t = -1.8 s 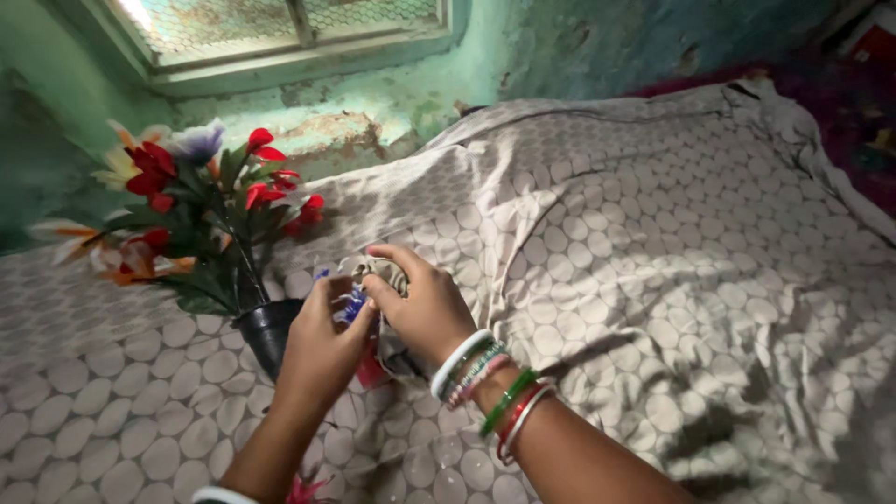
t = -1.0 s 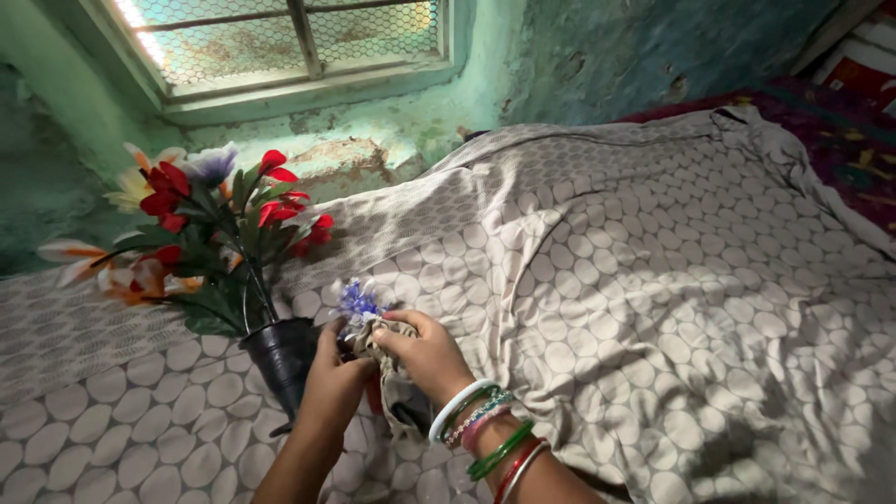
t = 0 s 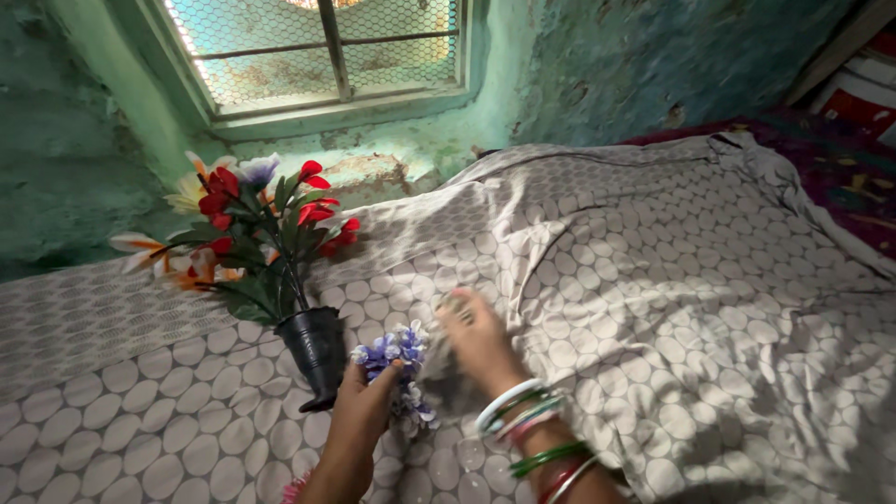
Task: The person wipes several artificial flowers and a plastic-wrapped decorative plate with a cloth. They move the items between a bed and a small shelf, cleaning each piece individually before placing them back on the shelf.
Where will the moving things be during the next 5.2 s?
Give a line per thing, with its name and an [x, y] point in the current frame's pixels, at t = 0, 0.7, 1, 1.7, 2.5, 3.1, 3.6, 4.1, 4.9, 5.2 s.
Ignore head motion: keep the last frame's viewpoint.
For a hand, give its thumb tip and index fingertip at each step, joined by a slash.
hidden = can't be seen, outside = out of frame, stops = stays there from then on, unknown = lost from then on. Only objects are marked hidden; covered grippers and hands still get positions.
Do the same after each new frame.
blue and white artificial flowers in small red pot: [400, 367] [391, 375] [376, 359] [374, 366] [402, 373] [395, 393] [407, 372] [428, 414] [428, 471] [403, 469]
beige cleaning cloth: [448, 350] [439, 356] [429, 354] [405, 350] [440, 403] [408, 357] [432, 352] [455, 372] [419, 394] [432, 434]
left hand: [396, 365]/[394, 363] [385, 358]/[387, 355] [395, 358]/[403, 347] [406, 377]/[408, 354] [424, 387]/[411, 341] [411, 392]/[406, 344] [407, 399]/[419, 376] [412, 416]/[430, 353] [412, 433]/[398, 396] [395, 406]/[386, 393]
right hand: [439, 320]/[445, 307] [452, 318]/[443, 313] [399, 359]/[401, 339] [399, 360]/[411, 341] [428, 338]/[425, 339] [393, 355]/[414, 344] [420, 353]/[429, 354] [443, 345]/[448, 331] [416, 398]/[405, 373] [418, 384]/[412, 380]

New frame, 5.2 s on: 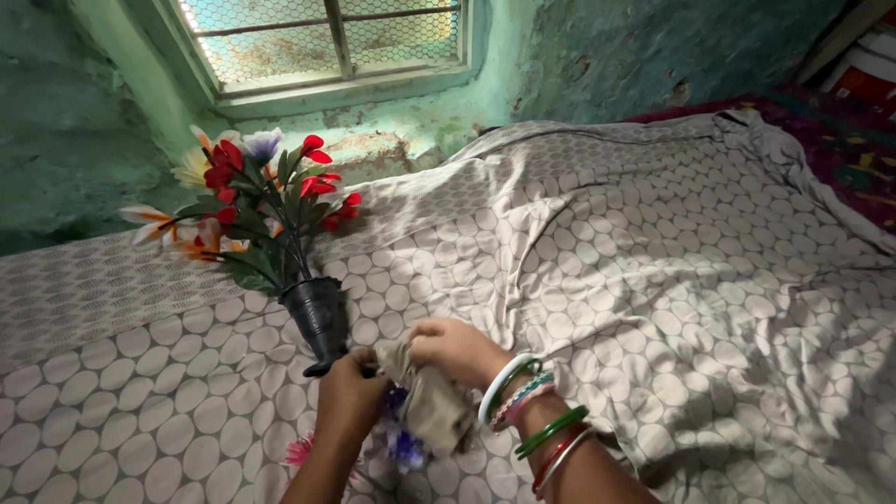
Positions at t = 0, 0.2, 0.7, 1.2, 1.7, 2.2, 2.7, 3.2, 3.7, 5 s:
blue and white artificial flowers in small red pot: [400, 431] [415, 413] [399, 375] [375, 338] [383, 332] [352, 320] [367, 322] [384, 331] [372, 329] [372, 342]
beige cleaning cloth: [428, 398] [436, 367] [438, 336] [395, 351] [417, 364] [406, 329] [403, 340] [435, 370] [438, 310] [415, 357]
left hand: [392, 371]/[385, 360] [399, 371]/[396, 365] [376, 359]/[379, 354] [381, 333]/[401, 337] [364, 332]/[374, 332] [363, 327]/[378, 342] [375, 332]/[411, 351] [394, 349]/[352, 315] [385, 340]/[391, 347] [388, 367]/[391, 343]
right hand: [415, 349]/[409, 347] [430, 330]/[435, 318] [453, 297]/[455, 298] [400, 336]/[389, 311] [422, 319]/[429, 301] [420, 302]/[424, 271] [402, 340]/[424, 302] [450, 334]/[476, 319] [457, 298]/[462, 275] [418, 333]/[406, 304]

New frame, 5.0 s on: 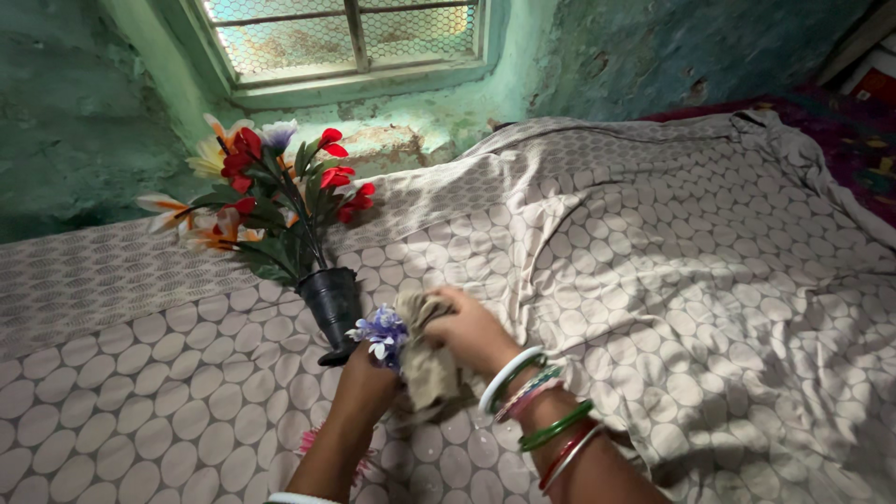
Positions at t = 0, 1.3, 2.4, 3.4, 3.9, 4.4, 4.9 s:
blue and white artificial flowers in small red pot: [382, 336] [421, 398] [427, 382] [424, 386] [414, 388] [412, 336] [394, 331]
beige cleaning cloth: [427, 353] [440, 341] [441, 335] [434, 311] [407, 343] [473, 304] [436, 328]
left hand: [398, 362]/[401, 338] [396, 380]/[409, 335] [399, 334]/[389, 330] [398, 336]/[400, 327] [390, 329]/[413, 325] [379, 339]/[359, 334] [425, 358]/[403, 341]
right hand: [430, 329]/[418, 299] [446, 332]/[430, 310] [438, 339]/[435, 318] [447, 300]/[428, 274] [385, 341]/[384, 309] [467, 277]/[469, 264] [439, 318]/[414, 299]

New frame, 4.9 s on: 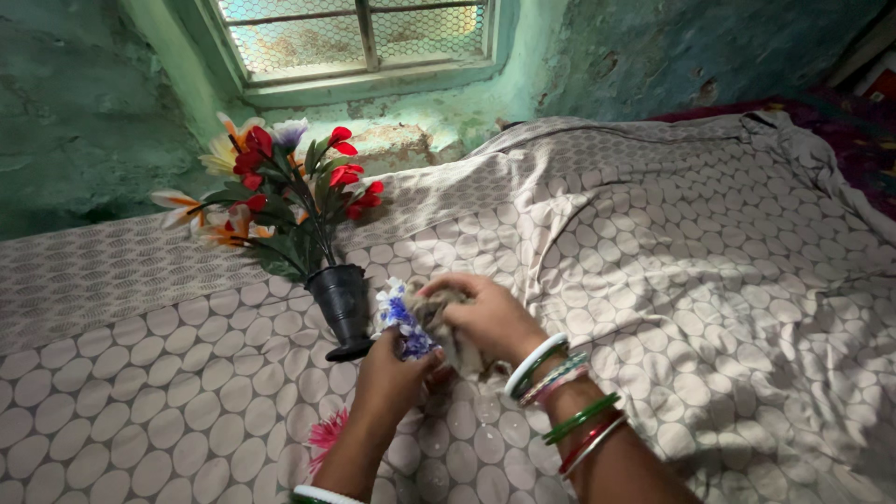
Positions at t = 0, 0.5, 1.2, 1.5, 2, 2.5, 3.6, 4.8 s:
blue and white artificial flowers in small red pot: [406, 328] [394, 310] [406, 354] [415, 328] [415, 327] [429, 324] [443, 294] [414, 104]
beige cleaning cloth: [448, 325] [428, 335] [410, 313] [484, 324] [457, 345] [482, 366] [460, 355] [445, 210]
left hand: [437, 354]/[414, 337] [436, 351]/[388, 322] [438, 343]/[415, 317] [423, 353]/[394, 316] [441, 359]/[404, 312] [445, 353]/[387, 302] [434, 348]/[410, 315] [407, 163]/[389, 143]
right hand: [452, 315]/[426, 296] [427, 340]/[418, 311] [420, 322]/[413, 288] [470, 276]/[492, 284] [459, 323]/[445, 307] [473, 349]/[482, 334] [441, 344]/[480, 298] [421, 176]/[452, 137]

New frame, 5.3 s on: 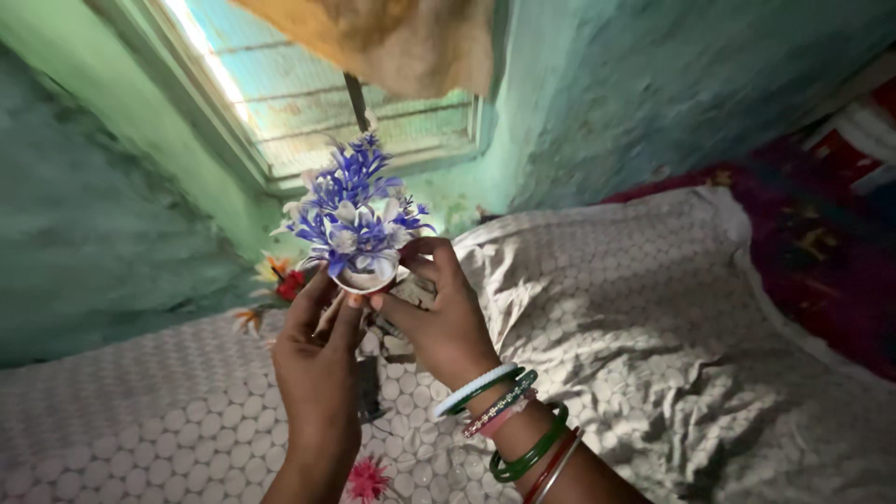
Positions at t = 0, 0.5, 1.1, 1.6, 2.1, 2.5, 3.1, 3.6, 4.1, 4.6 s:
blue and white artificial flowers in small red pot: [356, 221] [8, 263] hidden hidden hidden hidden hidden hidden hidden hidden
beige cleaning cloth: [400, 311] outside hidden hidden hidden hidden hidden hidden hidden hidden
left hand: [353, 297]/[335, 267] [175, 450]/[143, 344] unknown
right hand: [373, 301]/[405, 250] [216, 477]/[308, 299] unknown

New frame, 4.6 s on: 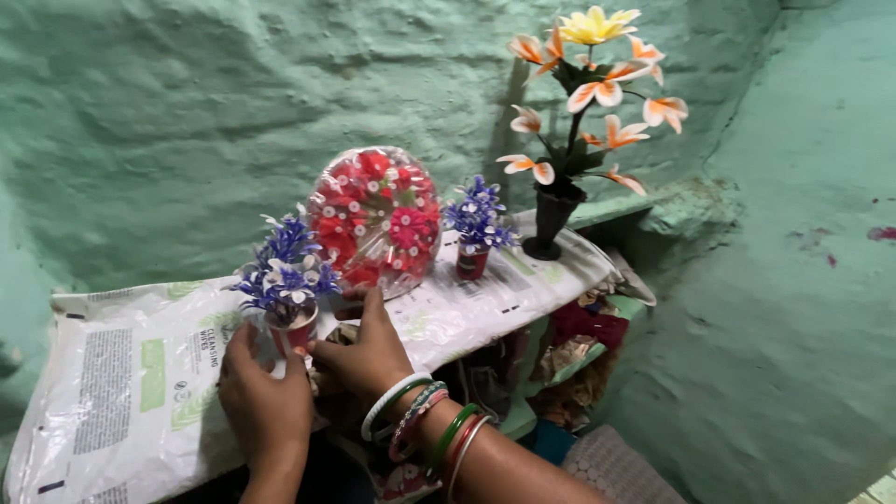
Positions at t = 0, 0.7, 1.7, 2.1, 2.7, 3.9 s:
blue and white artificial flowers in small red pot: [287, 283] [364, 295] hidden hidden hidden hidden
beige cleaning cloth: [337, 357] [533, 347] [874, 339] outside outside outside
left hand: [293, 347]/[247, 322] [499, 334]/[491, 330] [850, 299]/[847, 307] outside outside [889, 468]/[882, 471]
right hand: [309, 346]/[348, 296] [512, 335]/[512, 320] [883, 321]/[856, 298] outside outside [894, 472]/[889, 471]

